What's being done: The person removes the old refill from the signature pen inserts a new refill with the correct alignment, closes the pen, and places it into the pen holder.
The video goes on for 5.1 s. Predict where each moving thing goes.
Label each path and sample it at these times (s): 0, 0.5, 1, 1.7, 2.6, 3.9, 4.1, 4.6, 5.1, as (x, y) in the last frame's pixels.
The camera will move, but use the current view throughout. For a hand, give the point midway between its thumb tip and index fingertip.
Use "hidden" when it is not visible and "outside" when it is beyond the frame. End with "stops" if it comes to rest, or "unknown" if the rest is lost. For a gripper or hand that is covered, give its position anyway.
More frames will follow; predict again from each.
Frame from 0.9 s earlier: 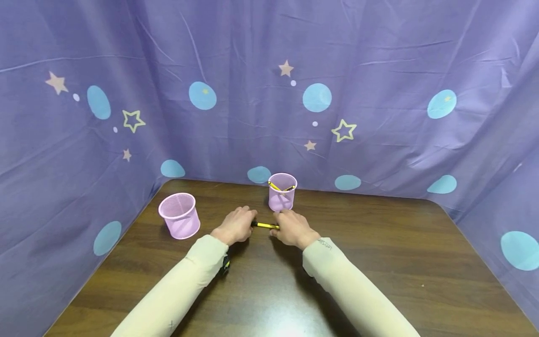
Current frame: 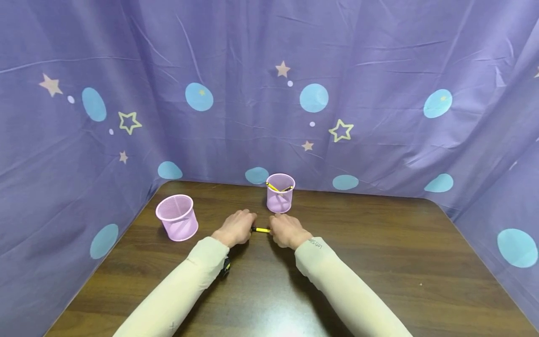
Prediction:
yellow pen barrel: (267, 230) (270, 231) (280, 231) (289, 232) (296, 232) stops
black pen grip section: (253, 229) (256, 228) (265, 228) (274, 230) (280, 231) stops
left hand: (242, 229) (246, 229) (256, 229) (264, 230) (271, 231) (275, 231) stops
right hand: (267, 233) (270, 234) (280, 235) (290, 236) (295, 234) stops

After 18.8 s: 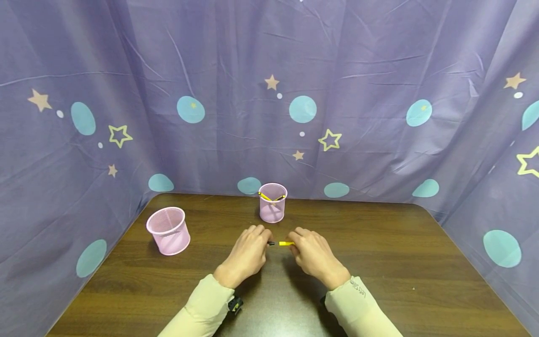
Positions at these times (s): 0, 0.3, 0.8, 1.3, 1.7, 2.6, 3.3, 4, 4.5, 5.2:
yellow pen barrel: (290, 243) (291, 243) (291, 243) (293, 242) (294, 241) (299, 239) (297, 245) (293, 252) (293, 254) (296, 258)
right hand: (285, 246) (286, 246) (287, 246) (288, 244) (290, 244) (294, 241) (292, 246) (290, 254) (290, 255) (294, 261)

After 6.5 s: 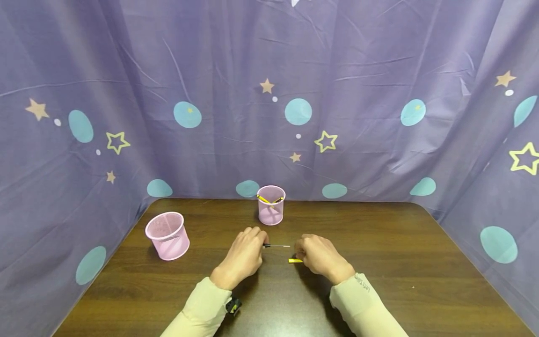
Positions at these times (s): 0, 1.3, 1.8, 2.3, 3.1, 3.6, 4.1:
right hand: (294, 258) (281, 250) (281, 251) (282, 251) (284, 250) stops

